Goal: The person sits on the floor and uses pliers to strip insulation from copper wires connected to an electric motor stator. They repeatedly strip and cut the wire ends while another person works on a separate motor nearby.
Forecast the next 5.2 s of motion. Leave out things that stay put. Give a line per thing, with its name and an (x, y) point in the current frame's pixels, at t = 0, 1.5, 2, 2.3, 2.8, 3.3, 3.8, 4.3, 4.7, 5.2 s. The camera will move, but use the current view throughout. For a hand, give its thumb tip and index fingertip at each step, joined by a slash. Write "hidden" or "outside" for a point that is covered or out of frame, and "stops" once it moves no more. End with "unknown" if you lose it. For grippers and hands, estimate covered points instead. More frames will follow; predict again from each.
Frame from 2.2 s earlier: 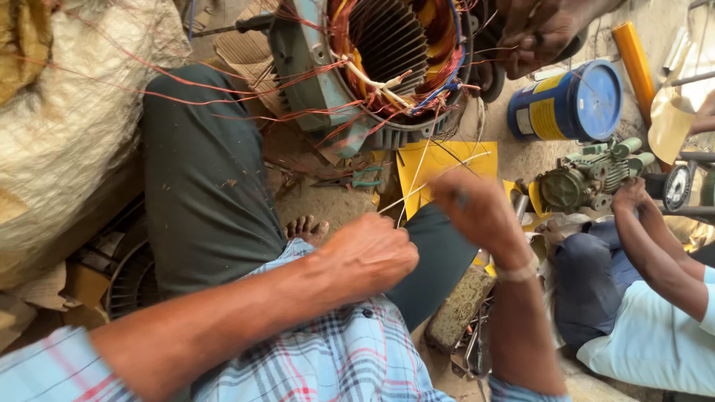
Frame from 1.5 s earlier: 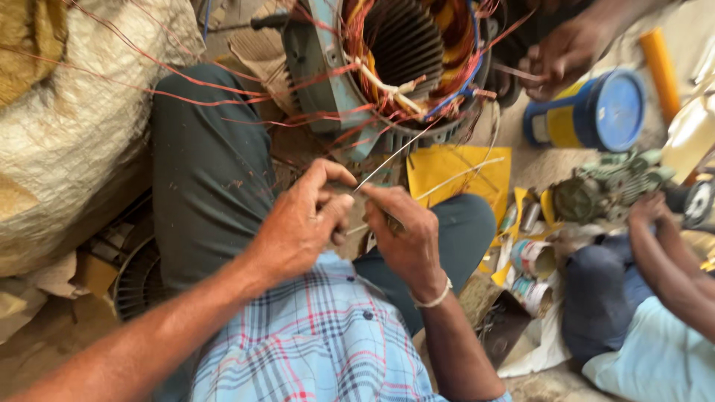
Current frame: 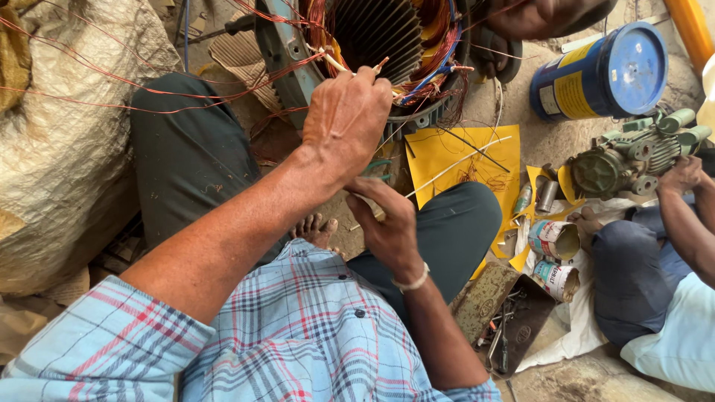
flat dark scraper blade: (371, 204) (392, 209) (439, 145) (401, 164) (392, 163) (359, 201) (359, 213) (407, 156) (408, 165) (443, 147)
copper stator lead wire: hidden hidden (382, 141) (374, 145) (357, 156) (357, 161) (352, 164) (350, 162) (336, 150) (373, 154)
left hand: (371, 102)/(370, 95) (386, 146)/(376, 158) (361, 171)/(360, 166) (354, 184)/(347, 187) (335, 196)/(332, 193) (332, 199)/(325, 199) (320, 201)/(319, 196) (320, 202)/(317, 197) (304, 194)/(306, 171) (347, 198)/(350, 200)
right hand: (347, 200)/(344, 184) (366, 205)/(364, 194) (417, 144)/(419, 131) (383, 156)/(378, 146) (375, 161)/(372, 158) (359, 183)/(354, 177) (349, 197)/(341, 188) (380, 154)/(377, 148) (391, 170)/(387, 158) (428, 141)/(428, 124)

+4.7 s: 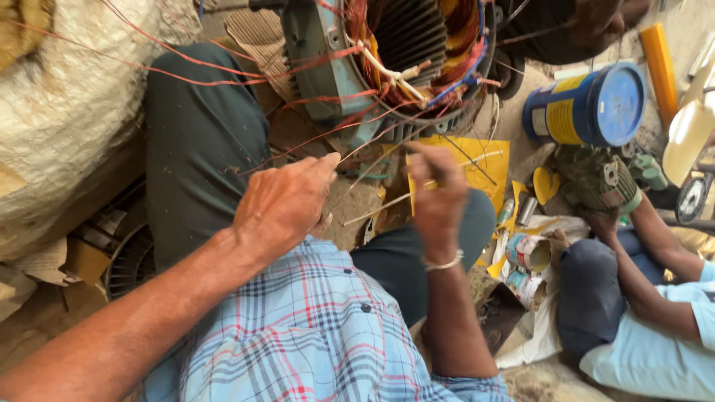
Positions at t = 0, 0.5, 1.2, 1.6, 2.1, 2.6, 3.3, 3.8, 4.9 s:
flat dark scraper blade: (430, 168) (462, 155) (372, 206) (495, 146) (429, 204) (453, 154) (412, 193) (460, 168) (447, 136)
copper stator lead wire: (369, 142) (401, 152) (388, 148) (399, 153) (420, 157) (404, 156) (395, 150) (384, 137) (388, 152)
left hand: (331, 182)/(334, 159) (368, 191)/(373, 194) (338, 183)/(355, 189) (390, 216)/(390, 210) (375, 219)/(367, 217) (353, 211)/(354, 211) (352, 191)/(367, 196) (362, 164)/(353, 169) (354, 180)/(364, 191)
right hand: (412, 170)/(410, 158) (449, 147)/(451, 131) (382, 172)/(377, 162) (472, 151)/(472, 137) (417, 197)/(412, 183) (422, 156)/(417, 146) (398, 176)/(395, 179) (441, 171)/(439, 158) (425, 136)/(424, 126)

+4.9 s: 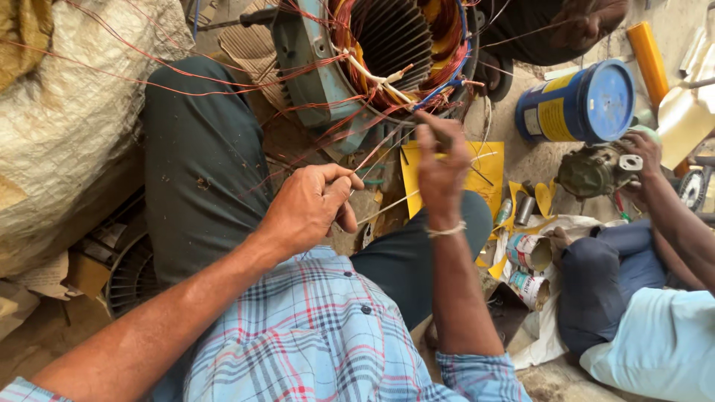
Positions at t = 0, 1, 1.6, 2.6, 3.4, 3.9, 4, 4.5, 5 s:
flat dark scraper blade: (436, 132) (373, 191) (383, 175) (444, 122) (473, 145) (471, 159) (476, 159) (458, 149) (429, 200)
copper stator lead wire: (379, 151) (385, 146) (378, 129) (381, 152) (385, 149) (407, 124) (419, 120) (415, 165) (400, 159)
left hand: (346, 180)/(357, 191) (333, 190)/(332, 182) (334, 160)/(354, 161) (335, 198)/(330, 191) (363, 191)/(370, 184) (371, 124)/(391, 109) (380, 136)/(402, 138) (404, 244)/(399, 242) (372, 236)/(367, 235)
right hand: (414, 133)/(412, 123) (383, 169)/(379, 168) (382, 164)/(382, 146) (416, 128)/(417, 129) (448, 147)/(441, 136) (460, 154)/(452, 146) (466, 153)/(457, 144) (450, 151)/(450, 136) (409, 198)/(400, 184)

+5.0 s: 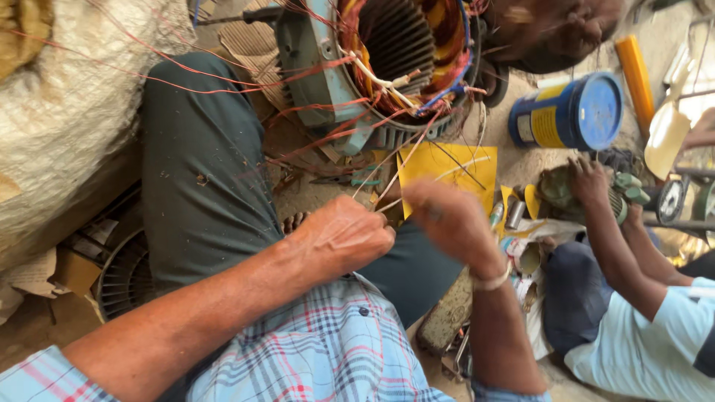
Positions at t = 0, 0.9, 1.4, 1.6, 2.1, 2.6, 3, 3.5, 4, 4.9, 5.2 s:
flat dark scraper blade: (430, 207) (448, 156) (419, 171) (396, 187) (448, 181) (451, 157) (424, 207) (444, 168) (441, 160) (471, 181) (477, 189)
copper stator lead wire: (403, 165) (396, 170) (381, 161) (380, 158) (382, 160) (411, 171) (402, 165) (399, 167) (389, 164) (423, 141) (419, 143)
left hand: (372, 239)/(367, 239) (373, 236)/(374, 227) (338, 181)/(351, 187) (344, 187)/(350, 186) (346, 200)/(355, 191) (377, 249)/(371, 244) (361, 247)/(355, 242) (359, 239)/(355, 237) (351, 204)/(366, 213) (391, 219)/(417, 206) (426, 158)/(451, 134)
right hand: (411, 203)/(403, 190) (426, 161)/(424, 142) (399, 157)/(398, 141) (376, 194)/(371, 180) (430, 178)/(429, 163) (439, 152)/(436, 136) (410, 200)/(405, 188) (427, 166)/(418, 147) (423, 165)/(420, 153) (457, 175)/(453, 160) (460, 179)/(457, 165)

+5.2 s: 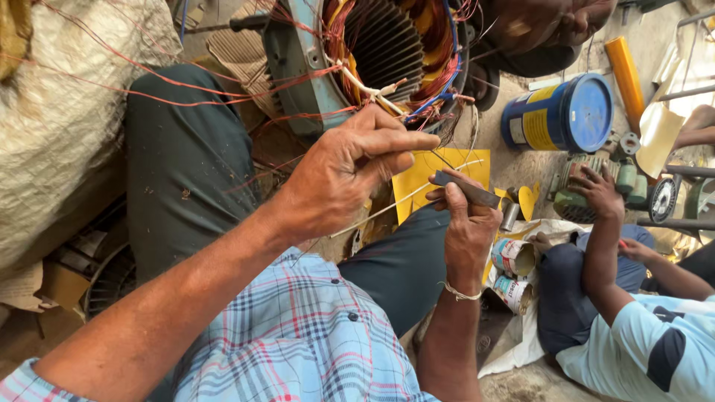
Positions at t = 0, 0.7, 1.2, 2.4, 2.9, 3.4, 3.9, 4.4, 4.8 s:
flat dark scraper blade: (467, 191) (458, 192) (462, 196) (510, 186) (443, 154) (449, 157) (412, 157) (381, 200) (439, 201)
copper stator lead wire: (403, 149) (391, 155) (382, 160) (432, 191) (430, 197) (406, 180) (364, 171) (383, 157) (383, 165)
left hand: (410, 165)/(434, 140) (416, 245)/(436, 212) (344, 119)/(370, 89) (452, 264)/(436, 265) (443, 275)/(432, 280) (409, 258)/(386, 259) (326, 180)/(346, 206) (367, 196)/(348, 201) (417, 116)/(416, 112)
right hand: (450, 182)/(446, 167) (442, 188)/(439, 174) (444, 189)/(442, 177) (486, 175)/(488, 161) (430, 157)/(425, 148) (428, 154)/(427, 140) (395, 151)/(390, 138) (365, 202)/(355, 185) (424, 198)/(420, 186)

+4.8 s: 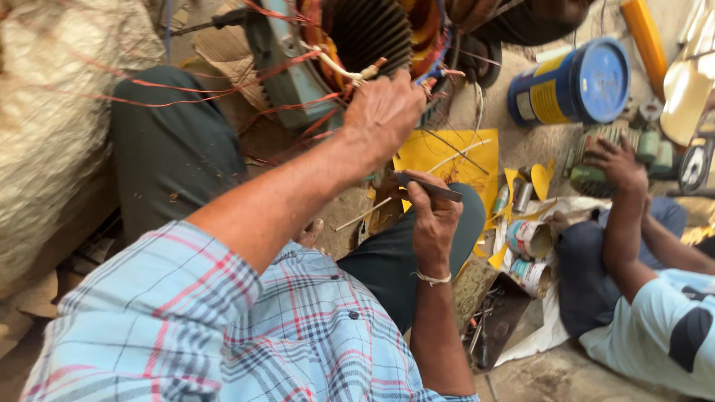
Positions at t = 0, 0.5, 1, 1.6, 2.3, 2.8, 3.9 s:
flat dark scraper blade: (430, 188) (424, 188) (432, 187) (413, 159) (347, 195) (407, 160) (404, 123)
copper stator lead wire: hidden hidden (377, 130) (355, 139) (343, 144) (344, 141) (336, 155)
left hand: (403, 102)/(402, 97) (411, 96)/(409, 98) (338, 160)/(334, 162) (324, 177)/(323, 167) (314, 181)/(312, 179) (314, 179)/(310, 175) (310, 190)/(303, 188)
right hand: (414, 186)/(410, 174) (409, 185)/(404, 175) (420, 181)/(414, 169) (395, 157)/(392, 147) (345, 181)/(337, 171) (389, 169)/(387, 161) (376, 136)/(374, 128)

